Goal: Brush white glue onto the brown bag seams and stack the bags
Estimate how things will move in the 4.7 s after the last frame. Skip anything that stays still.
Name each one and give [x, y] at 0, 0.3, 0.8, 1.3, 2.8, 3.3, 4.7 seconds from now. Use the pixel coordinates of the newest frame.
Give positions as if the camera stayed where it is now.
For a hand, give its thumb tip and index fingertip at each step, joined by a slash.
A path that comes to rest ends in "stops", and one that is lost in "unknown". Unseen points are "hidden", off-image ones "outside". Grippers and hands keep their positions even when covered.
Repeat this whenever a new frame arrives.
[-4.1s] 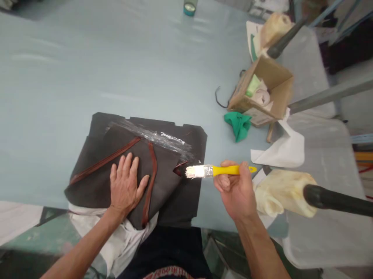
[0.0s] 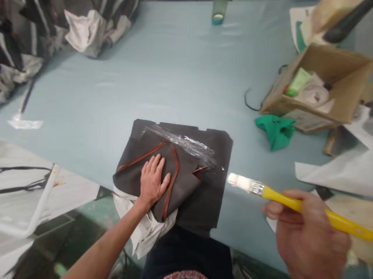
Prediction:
yellow-handled glue brush: [288, 202] [172, 134] [148, 118] [147, 114] [145, 128] [152, 136] [159, 131]
dark brown bag with red-brown trim and white lining: [154, 184] [157, 185] [156, 176] [158, 175] [154, 178] [154, 181] [151, 178]
right hand: [282, 186]/[266, 187] [168, 125]/[176, 133] [141, 116]/[150, 120] [141, 114]/[149, 122] [139, 133]/[146, 135] [149, 139]/[151, 142] [151, 136]/[164, 136]

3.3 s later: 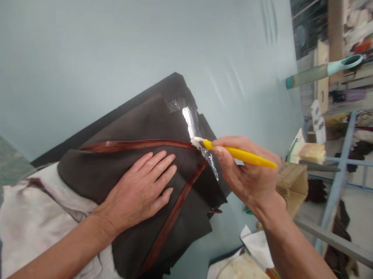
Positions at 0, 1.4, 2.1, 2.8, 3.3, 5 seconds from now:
yellow-handled glue brush: [230, 152] [222, 139] [237, 167] [262, 199] [263, 227] [303, 257]
dark brown bag with red-brown trim and white lining: [137, 186] [138, 183] [138, 183] [140, 182] [141, 178] [147, 177]
right hand: [215, 147]/[210, 153] [210, 138]/[213, 146] [231, 160]/[221, 166] [245, 186]/[236, 191] [252, 218]/[245, 218] [291, 257]/[271, 237]

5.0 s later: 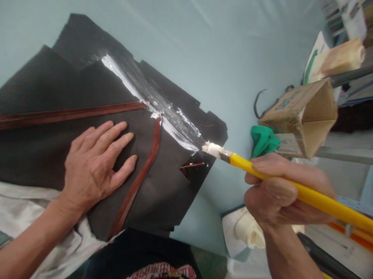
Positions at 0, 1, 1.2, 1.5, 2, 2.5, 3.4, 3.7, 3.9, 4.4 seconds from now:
yellow-handled glue brush: [274, 181] [228, 120] [231, 121] [232, 112] [199, 115] [197, 130] [185, 92] [173, 104] [176, 107] [165, 65]
dark brown bag with red-brown trim and white lining: [90, 155] [91, 166] [91, 165] [93, 165] [91, 165] [92, 165] [95, 163] [92, 161] [94, 163] [98, 166]
left hand: [132, 157]/[138, 133] [133, 156]/[134, 138] [132, 156]/[133, 137] [132, 158]/[132, 138] [130, 157]/[133, 138] [131, 158]/[134, 138] [136, 156]/[124, 128] [136, 156]/[125, 128] stops
right hand: [256, 185]/[237, 171] [215, 122]/[205, 126] [216, 121]/[205, 124] [211, 113]/[202, 119] [186, 120]/[181, 118] [172, 131]/[170, 132] [174, 83]/[173, 99] [165, 102]/[164, 109] [159, 102]/[157, 107] [146, 55]/[150, 79]

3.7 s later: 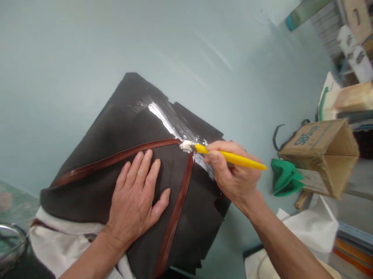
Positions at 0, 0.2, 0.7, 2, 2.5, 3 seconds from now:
yellow-handled glue brush: [220, 155] [227, 162] [221, 128] [196, 112] [174, 91] [310, 72]
dark brown bag with red-brown trim and white lining: [131, 194] [133, 196] [136, 199] [138, 197] [139, 197] [135, 197]
right hand: [213, 153]/[208, 156] [210, 154]/[206, 157] [206, 120]/[201, 132] [183, 108]/[182, 122] [157, 82]/[165, 103] unknown

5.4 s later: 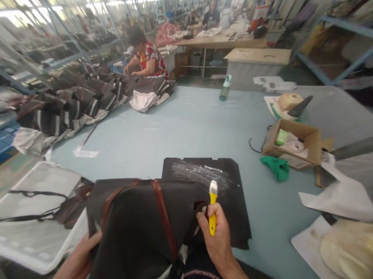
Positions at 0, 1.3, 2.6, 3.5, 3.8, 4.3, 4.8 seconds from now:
yellow-handled glue brush: [213, 208] [257, 196] [222, 158] [197, 154] [200, 154] [204, 155] [193, 154]
dark brown bag with red-brown trim and white lining: [143, 229] [194, 203] [199, 192] [196, 187] stops
left hand: [119, 217]/[123, 211] [190, 186]/[185, 175] [196, 183]/[188, 177] [189, 177]/[188, 179] [188, 176]/[181, 170] [183, 175]/[177, 170] [179, 172]/[179, 172]
right hand: [201, 211]/[210, 220] [240, 202]/[249, 208] [224, 164]/[224, 165] [194, 150]/[194, 154] [198, 149]/[198, 154] [203, 151]/[202, 156] [190, 151]/[193, 154]

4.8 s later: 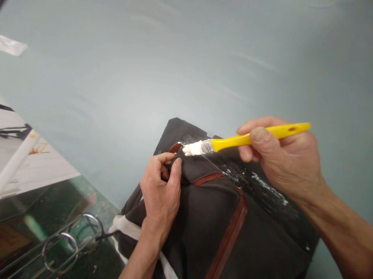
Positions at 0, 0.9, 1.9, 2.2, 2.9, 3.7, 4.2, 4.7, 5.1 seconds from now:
yellow-handled glue brush: [245, 139] [255, 145] [278, 174] [298, 151] [275, 145] [342, 185] outside outside outside
dark brown bag with red-brown trim and white lining: [207, 225] [198, 228] [204, 231] [205, 228] [201, 228] [201, 226] [201, 218] [210, 218] [207, 222]
left hand: [175, 161]/[174, 159] [177, 159]/[176, 160] [175, 157]/[174, 160] [176, 157]/[174, 161] [175, 159]/[174, 161] [175, 152]/[175, 156] [181, 155]/[178, 151] [250, 237]/[224, 228] [226, 220]/[227, 243]
right hand: [243, 124]/[235, 136] [247, 134]/[235, 143] [260, 162]/[258, 181] [271, 132]/[268, 162] [254, 127]/[260, 161] [304, 163]/[328, 211] outside outside/[370, 230] outside/[345, 191]

